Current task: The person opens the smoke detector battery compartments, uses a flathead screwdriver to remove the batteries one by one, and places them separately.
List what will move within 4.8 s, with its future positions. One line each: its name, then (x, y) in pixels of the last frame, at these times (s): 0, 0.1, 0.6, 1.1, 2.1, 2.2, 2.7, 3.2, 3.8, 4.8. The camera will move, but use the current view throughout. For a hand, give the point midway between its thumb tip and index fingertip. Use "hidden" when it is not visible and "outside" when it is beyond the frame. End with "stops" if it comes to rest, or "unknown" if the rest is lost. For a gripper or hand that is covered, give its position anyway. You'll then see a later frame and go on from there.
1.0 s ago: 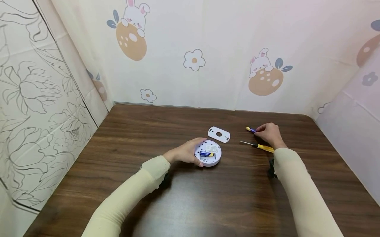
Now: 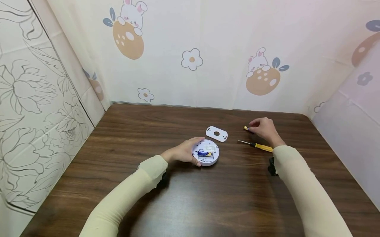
right hand: (256, 127) (255, 127) (248, 128) (238, 131) (214, 142) (213, 144) (208, 150) (207, 154) stops

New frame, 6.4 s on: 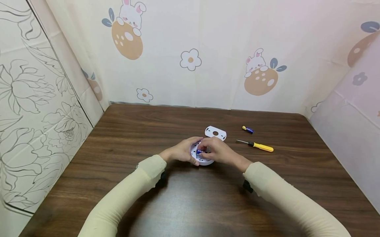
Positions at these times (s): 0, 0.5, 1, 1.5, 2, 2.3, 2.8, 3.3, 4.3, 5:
blue and yellow battery: (201, 152) (199, 152) (206, 145) (215, 138) (223, 131) (227, 130) (233, 129) (239, 130) stops
right hand: (205, 153) (202, 153) (209, 147) (218, 139) (228, 133) (232, 132) (239, 130) (245, 130) stops

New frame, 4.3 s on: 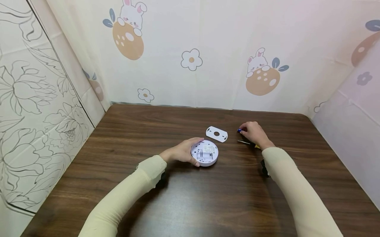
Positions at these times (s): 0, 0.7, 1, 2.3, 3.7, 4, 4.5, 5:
left hand: (208, 152) (208, 152) (208, 152) (208, 152) (199, 152) (198, 152) (201, 154) (204, 154)
right hand: (247, 131) (247, 130) (247, 129) (217, 148) (220, 155) (221, 156) (216, 154) (214, 156)

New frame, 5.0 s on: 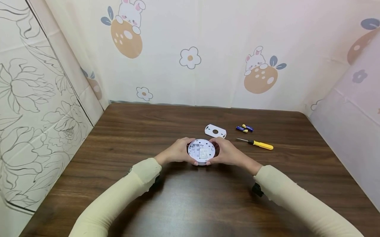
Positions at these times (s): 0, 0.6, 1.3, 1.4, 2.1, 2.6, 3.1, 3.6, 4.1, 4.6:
white oval cover plate: (216, 132) (216, 132) (216, 132) (216, 132) (215, 132) (215, 133) (215, 132) (215, 132) (211, 135) (206, 142)
right hand: (213, 154) (219, 149) (222, 130) (221, 130) (221, 131) (221, 133) (221, 133) (221, 133) (217, 137) (212, 144)

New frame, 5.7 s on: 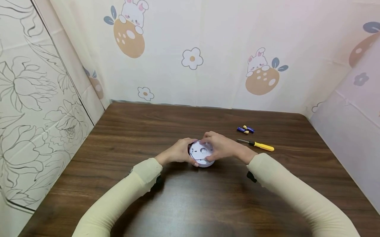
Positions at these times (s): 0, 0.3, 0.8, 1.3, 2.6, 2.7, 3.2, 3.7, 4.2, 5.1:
right hand: (208, 152) (208, 153) (208, 153) (209, 154) (214, 154) (214, 154) (215, 155) (215, 155) (215, 155) (221, 147)

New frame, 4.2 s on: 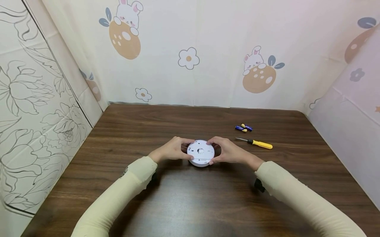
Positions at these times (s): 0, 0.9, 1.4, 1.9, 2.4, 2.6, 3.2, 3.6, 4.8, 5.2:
round white smoke detector: (201, 153) (201, 153) (201, 153) (201, 152) (201, 148) (201, 146) (202, 141) (200, 139) (199, 143) (200, 142)
white oval cover plate: (201, 151) (201, 151) (201, 151) (201, 150) (201, 148) (201, 146) (202, 143) (200, 143) hidden hidden
left hand: (199, 150) (194, 146) (194, 150) (194, 149) (194, 145) (194, 143) (195, 136) (194, 138) (195, 141) (196, 141)
right hand: (213, 154) (219, 146) (219, 148) (218, 147) (218, 143) (218, 140) (219, 133) (218, 135) (216, 140) (216, 141)

